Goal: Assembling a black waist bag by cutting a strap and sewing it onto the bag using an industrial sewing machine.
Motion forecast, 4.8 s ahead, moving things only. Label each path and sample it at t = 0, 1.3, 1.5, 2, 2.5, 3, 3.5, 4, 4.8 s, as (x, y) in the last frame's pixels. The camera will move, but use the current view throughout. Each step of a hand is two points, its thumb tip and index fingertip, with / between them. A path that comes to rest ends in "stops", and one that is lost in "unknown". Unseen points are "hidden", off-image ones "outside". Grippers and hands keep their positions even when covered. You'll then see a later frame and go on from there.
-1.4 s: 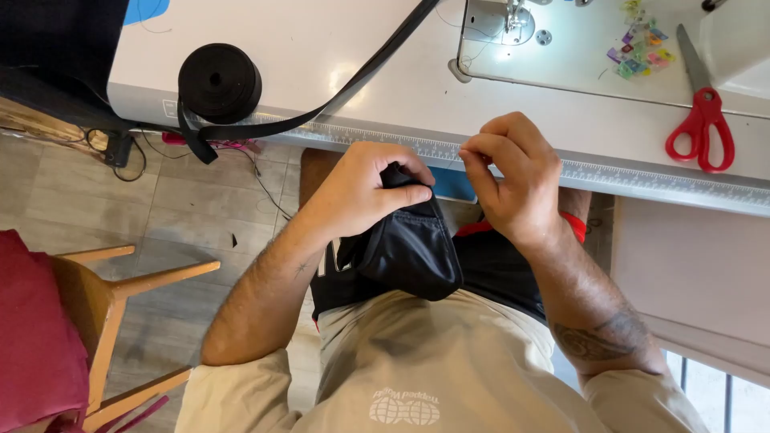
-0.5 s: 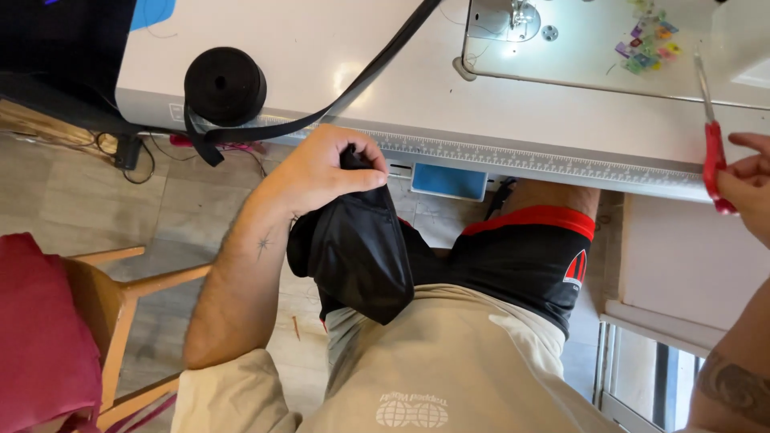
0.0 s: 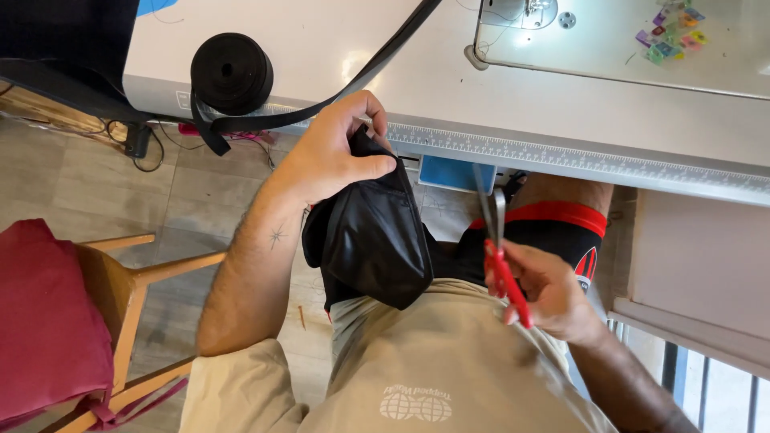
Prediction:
red-handled scissors: (497, 255) (492, 200) (501, 192) (517, 213) (504, 206) (510, 187) (505, 196) (507, 195) (663, 109)
black fabric bag lining: (373, 231) (408, 237) (409, 233) (406, 222) (409, 223) (416, 219) (428, 221) (430, 220) hidden
left hand: (390, 164)/(385, 131) (399, 141)/(422, 140) (401, 139)/(427, 133) (375, 125)/(398, 105) (381, 127)/(398, 98) (392, 135)/(400, 91) (401, 156)/(396, 103) (399, 152)/(384, 96) unknown
right hand: (504, 332)/(495, 246) (510, 232)/(516, 191) (522, 222)/(521, 189) (525, 236)/(534, 210) (513, 228)/(518, 202) (513, 215)/(521, 180) (539, 223)/(530, 195) (539, 220)/(534, 194) (667, 162)/(685, 117)

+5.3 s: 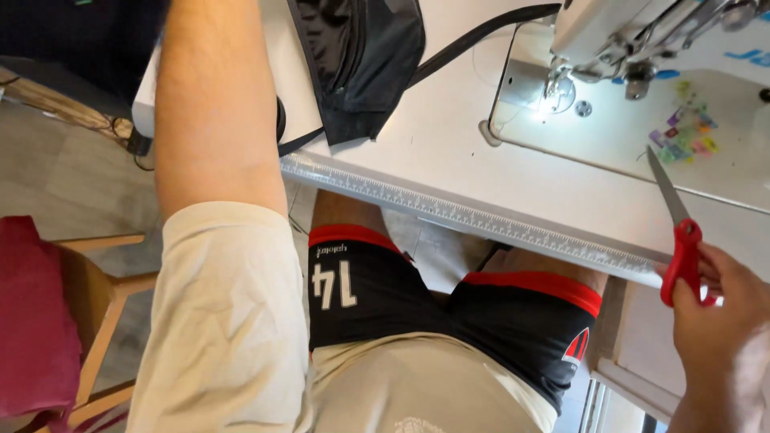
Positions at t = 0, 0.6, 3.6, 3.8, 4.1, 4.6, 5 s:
red-handled scissors: (686, 230) (626, 232) hidden hidden hidden hidden hidden
roll of black webbing strap: (280, 119) (226, 118) outside outside hidden outside hidden
right hand: (677, 274)/(701, 240) (645, 276)/(647, 258) unknown

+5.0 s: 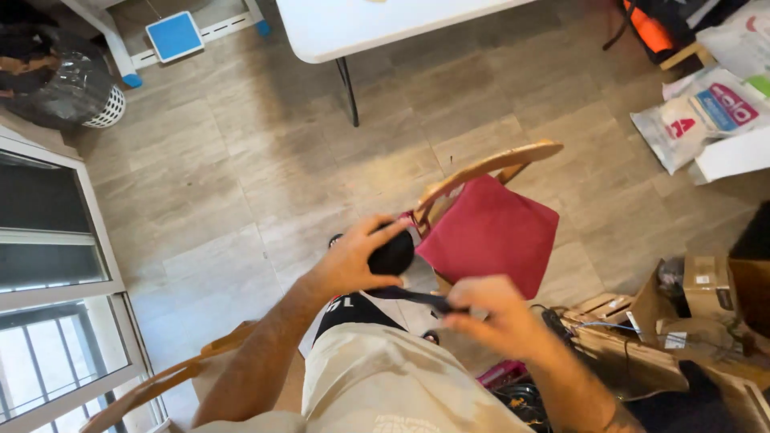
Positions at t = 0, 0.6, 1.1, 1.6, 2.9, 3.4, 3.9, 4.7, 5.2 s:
black leather zippered waist bag: hidden outside outside outside (244, 278) outside outside outside outside
roll of black webbing strap: (390, 249) (253, 94) outside outside (213, 203) outside outside outside outside
left hand: (394, 276)/(405, 215) (202, 27)/(237, 18) outside outside (171, 183)/(226, 243) outside outside outside outside
right hand: (441, 312)/(450, 310) (347, 106)/(349, 107) outside outside (265, 319)/(273, 317) (295, 358)/(293, 360) outside outside outside

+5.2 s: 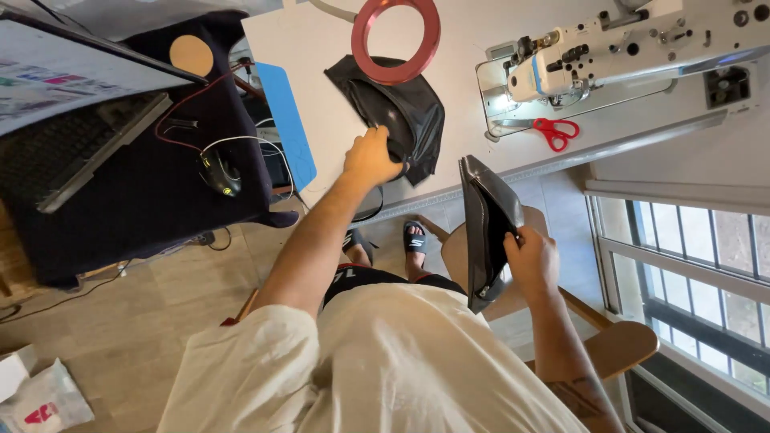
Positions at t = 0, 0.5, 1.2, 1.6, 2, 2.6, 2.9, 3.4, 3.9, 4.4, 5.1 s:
black fabric bag lining: (395, 114) (335, 262) outside outside outside hidden hidden hidden hidden hidden hidden
black leather zippered waist bag: (490, 229) (434, 112) hidden hidden hidden (432, 125) stops
roll of black webbing strap: (387, 162) (343, 311) outside outside outside (360, 421) (340, 328) (344, 228) (382, 188) (389, 132) (393, 141)
left hand: (402, 165)/(385, 136) (367, 319)/(333, 282) outside outside outside outside/(337, 412) (363, 335)/(324, 291) (366, 244)/(344, 203) (396, 206)/(390, 158) (402, 154)/(378, 119) (405, 141)/(378, 116)
right hand: (509, 235)/(511, 244) (422, 157)/(427, 148) (473, 281)/(466, 267) (396, 367)/(398, 355) outside (443, 345)/(434, 333) (475, 271)/(470, 259) (503, 271)/(497, 267) (433, 199)/(421, 207) (495, 139)/(482, 135) (482, 162)/(473, 164)

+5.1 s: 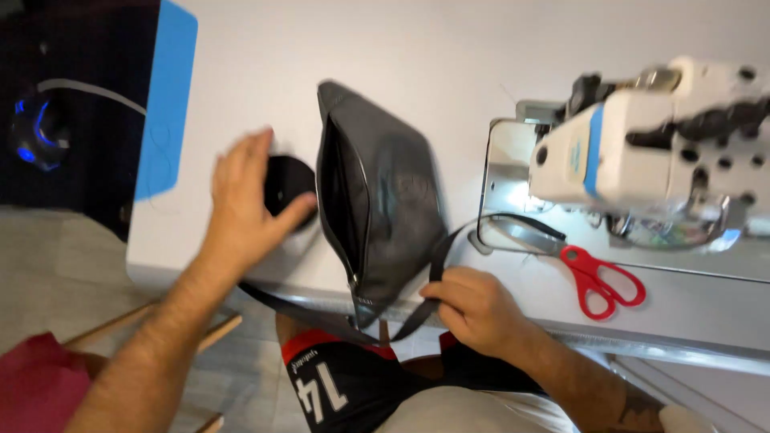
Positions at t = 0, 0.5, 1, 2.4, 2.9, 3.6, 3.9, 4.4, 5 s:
black leather zippered waist bag: (379, 198) (379, 198) (379, 198) (386, 198) (238, 315) (439, 341) (426, 342) (475, 394) (454, 419)
roll of black webbing strap: (286, 190) (293, 282) (281, 274) (261, 278) (267, 304) (276, 347) stops
left hand: (311, 201)/(272, 136) (427, 425)/(423, 421) (453, 364)/(455, 357) (357, 225)/(309, 202) outside outside outside outside (428, 412)/(453, 405)
right hand: (442, 297)/(424, 293) (444, 348)/(427, 354) (444, 343)/(429, 352) (432, 369)/(428, 356) (376, 274)/(391, 272) outside/(500, 413) (439, 417)/(451, 410) (483, 424)/(455, 419) outside

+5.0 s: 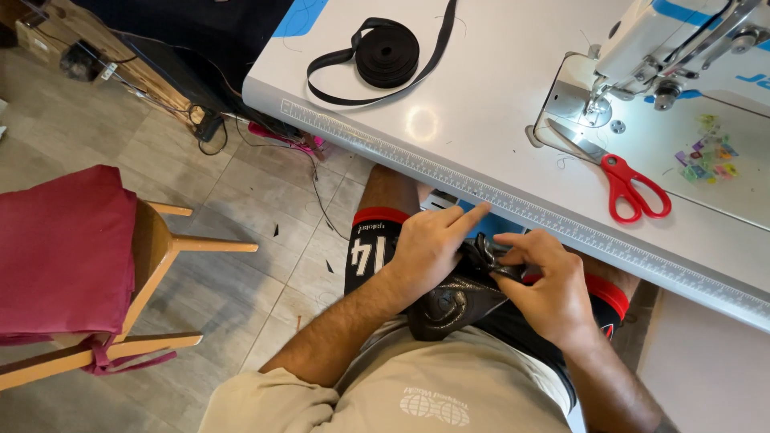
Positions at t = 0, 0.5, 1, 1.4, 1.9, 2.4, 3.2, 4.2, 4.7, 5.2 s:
black leather zippered waist bag: (460, 295) (455, 316) (454, 218) (457, 234) (486, 270) (477, 277) (500, 230) (485, 231) (488, 236) (482, 289)
left hand: (454, 234)/(486, 205) (479, 289)/(496, 243) (431, 214)/(433, 180) (444, 238)/(445, 206) (479, 298)/(496, 241) (448, 283)/(466, 239) (473, 295)/(470, 220) (454, 225)/(466, 221) (487, 230)/(506, 217) (483, 268)/(497, 243)
right hand: (499, 276)/(494, 239) (504, 311)/(489, 261) (453, 254)/(502, 201) (453, 254)/(480, 207) (510, 227)/(494, 216) (487, 244)/(488, 210) (506, 234)/(484, 224) (527, 248)/(563, 197) (513, 234)/(534, 199) (505, 273)/(501, 246)

